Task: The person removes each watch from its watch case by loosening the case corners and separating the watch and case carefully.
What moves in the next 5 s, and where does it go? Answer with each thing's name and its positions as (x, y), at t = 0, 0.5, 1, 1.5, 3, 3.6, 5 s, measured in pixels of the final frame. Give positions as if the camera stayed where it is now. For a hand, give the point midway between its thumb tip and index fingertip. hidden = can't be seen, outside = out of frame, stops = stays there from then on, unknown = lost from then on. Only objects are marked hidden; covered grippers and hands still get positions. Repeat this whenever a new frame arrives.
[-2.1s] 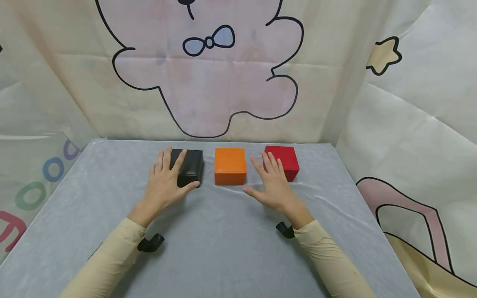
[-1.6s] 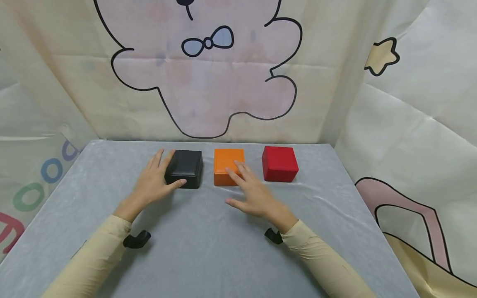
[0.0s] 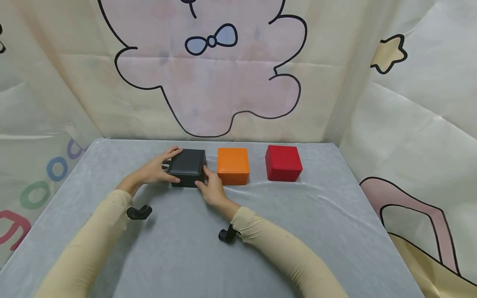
left hand: (183, 164) (183, 163) (183, 161) (183, 159) (184, 143) (178, 132) (172, 144)

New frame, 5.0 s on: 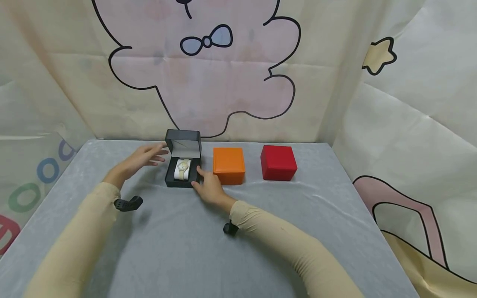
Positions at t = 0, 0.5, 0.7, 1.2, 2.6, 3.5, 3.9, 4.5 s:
cream-strap wristwatch: (183, 168) (183, 168) (183, 168) (183, 168) (182, 168) (181, 165) (178, 164) (172, 170)
white watch cushion: (182, 170) (182, 170) (182, 170) (182, 170) (182, 169) (180, 165) (177, 164) (172, 170)
left hand: (167, 145) (169, 161) (173, 165) (179, 168) (184, 168) (181, 165) (179, 164) (172, 169)

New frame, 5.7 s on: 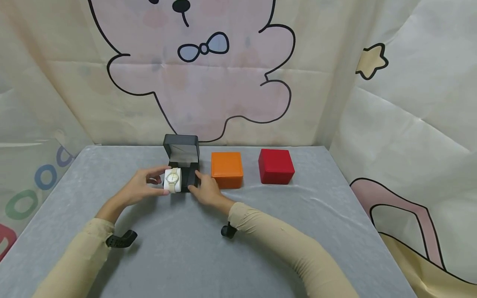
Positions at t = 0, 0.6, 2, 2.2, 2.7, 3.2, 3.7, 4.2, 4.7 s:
cream-strap wristwatch: (172, 180) (172, 185) (179, 198) (180, 199) (181, 199) (182, 200) stops
white watch cushion: (172, 180) (172, 186) (178, 199) stops
left hand: (172, 180) (173, 186) (178, 198) (178, 200) stops
right hand: (194, 178) (193, 178) (182, 196) (181, 200) stops

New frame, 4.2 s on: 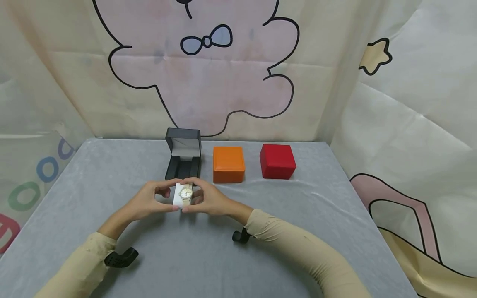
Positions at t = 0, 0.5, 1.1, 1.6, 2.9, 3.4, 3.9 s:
cream-strap wristwatch: (186, 195) (188, 193) (193, 191) (192, 189) (196, 189) stops
right hand: (183, 198) (184, 197) (189, 194) (189, 190) (190, 188) (193, 182) (195, 181)

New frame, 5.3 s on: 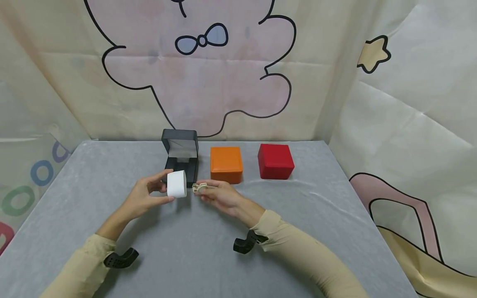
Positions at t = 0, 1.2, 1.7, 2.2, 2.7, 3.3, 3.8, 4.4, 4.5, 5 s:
cream-strap wristwatch: (200, 188) (198, 190) (200, 194) (200, 197) (198, 205) stops
white watch cushion: (177, 184) (175, 179) (175, 176) (174, 172) (174, 171) (175, 171) (175, 171) stops
left hand: (175, 184) (174, 180) (175, 175) (174, 172) (174, 170) (174, 170) (175, 170) stops
right hand: (200, 187) (200, 190) (200, 193) (200, 197) (199, 204) stops

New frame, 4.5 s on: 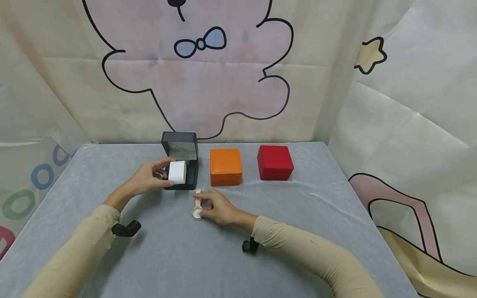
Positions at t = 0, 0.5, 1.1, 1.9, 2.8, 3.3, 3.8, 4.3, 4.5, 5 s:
right hand: (198, 206) (197, 205) (198, 204) (201, 202) (203, 200) stops

